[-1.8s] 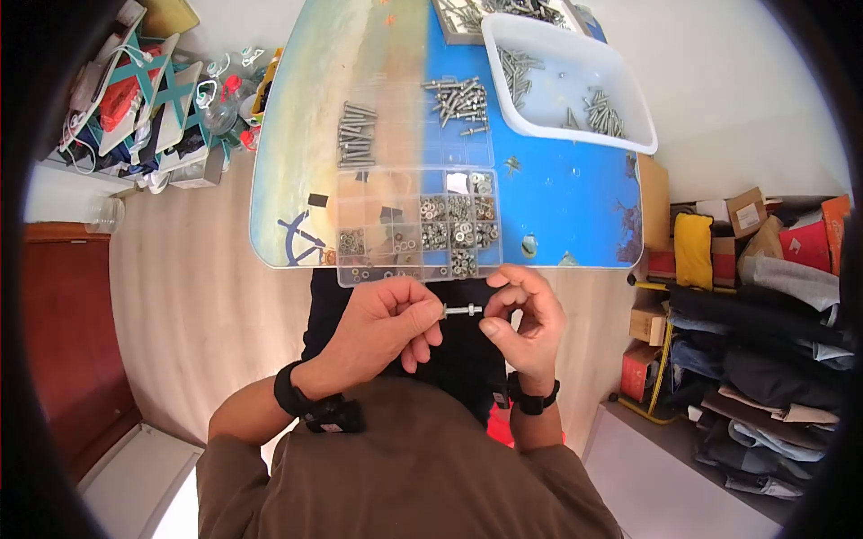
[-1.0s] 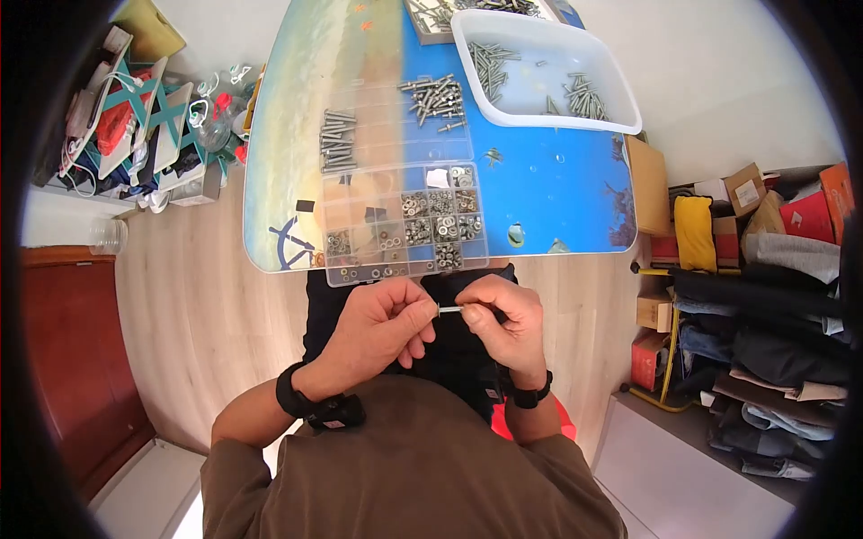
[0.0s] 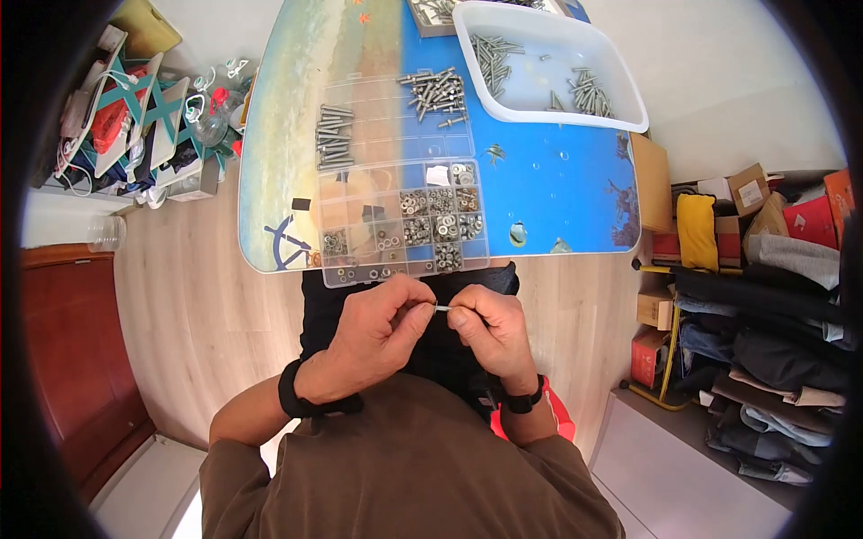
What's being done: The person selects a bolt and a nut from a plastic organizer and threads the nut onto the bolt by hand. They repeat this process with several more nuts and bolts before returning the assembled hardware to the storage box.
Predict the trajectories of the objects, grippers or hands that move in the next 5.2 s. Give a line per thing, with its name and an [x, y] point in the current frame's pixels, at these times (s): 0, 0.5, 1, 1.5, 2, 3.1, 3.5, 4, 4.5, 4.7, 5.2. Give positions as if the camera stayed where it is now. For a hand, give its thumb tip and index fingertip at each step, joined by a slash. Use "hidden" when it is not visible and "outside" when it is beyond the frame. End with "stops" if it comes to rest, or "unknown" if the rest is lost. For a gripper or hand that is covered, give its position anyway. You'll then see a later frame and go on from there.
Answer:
long silver bolt: [445, 309] [448, 305] [443, 307] [432, 310] [431, 305] [413, 270] [406, 259] [407, 250] [402, 235] [401, 227] [413, 228]
small silver hex nut: [464, 313] [466, 308] [462, 308] [449, 312] [453, 307] [434, 276] [441, 263] [449, 246] [457, 230] [476, 181] hidden
left hand: [429, 307]/[426, 305] [426, 297]/[418, 311] [422, 296]/[418, 312] [415, 291]/[411, 315] [420, 304]/[416, 308] [395, 244]/[387, 286] [390, 236]/[380, 277] [387, 223]/[379, 264] [381, 213]/[377, 253] [380, 205]/[379, 241] [392, 209]/[387, 243]
right hand: [451, 311]/[452, 313] [448, 314]/[455, 305] [446, 313]/[452, 307] [437, 318]/[442, 306] [441, 312]/[445, 302] [425, 279]/[428, 259] [419, 269]/[424, 258] [425, 258]/[427, 249] [450, 232]/[460, 223] [474, 189]/[481, 180] [439, 225]/[443, 190]

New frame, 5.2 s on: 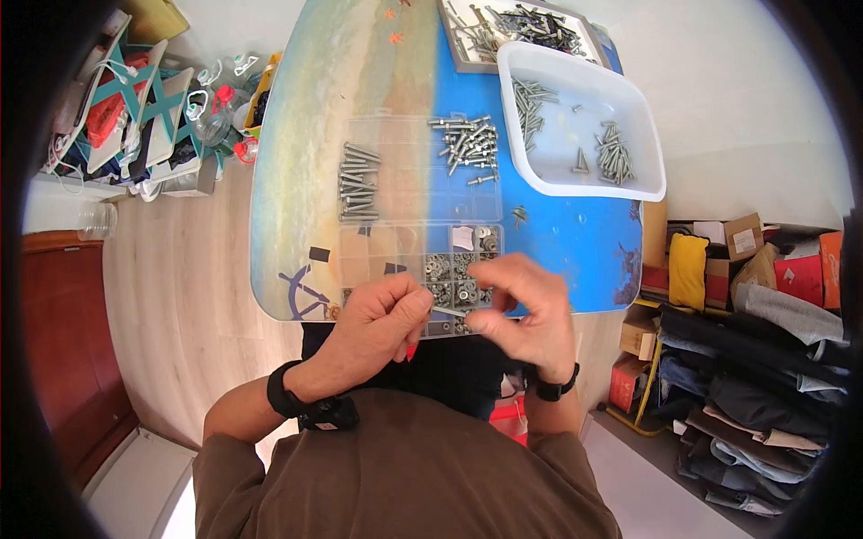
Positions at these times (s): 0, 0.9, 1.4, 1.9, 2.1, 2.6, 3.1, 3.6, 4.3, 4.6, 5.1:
long silver bolt: [446, 311] [390, 253] [359, 219] [352, 223] [354, 222] [349, 216] [310, 244] [298, 273] [316, 262] [320, 257] [323, 254]
left hand: [427, 291]/[419, 321] [375, 276]/[370, 285] [341, 222]/[335, 238] [334, 226]/[330, 240] [336, 228]/[331, 241] [331, 219]/[326, 230] [292, 252]/[291, 261] [280, 280]/[282, 288] [298, 270]/[299, 276] [303, 265]/[302, 273] [306, 261]/[306, 269]
right hand: [469, 306]/[477, 273] [494, 331]/[503, 324] [504, 293]/[513, 281] [509, 272]/[517, 257] [508, 261]/[513, 246] [503, 242]/[507, 235] [496, 239]/[502, 236] [503, 255]/[496, 241] [503, 257]/[501, 252] stops

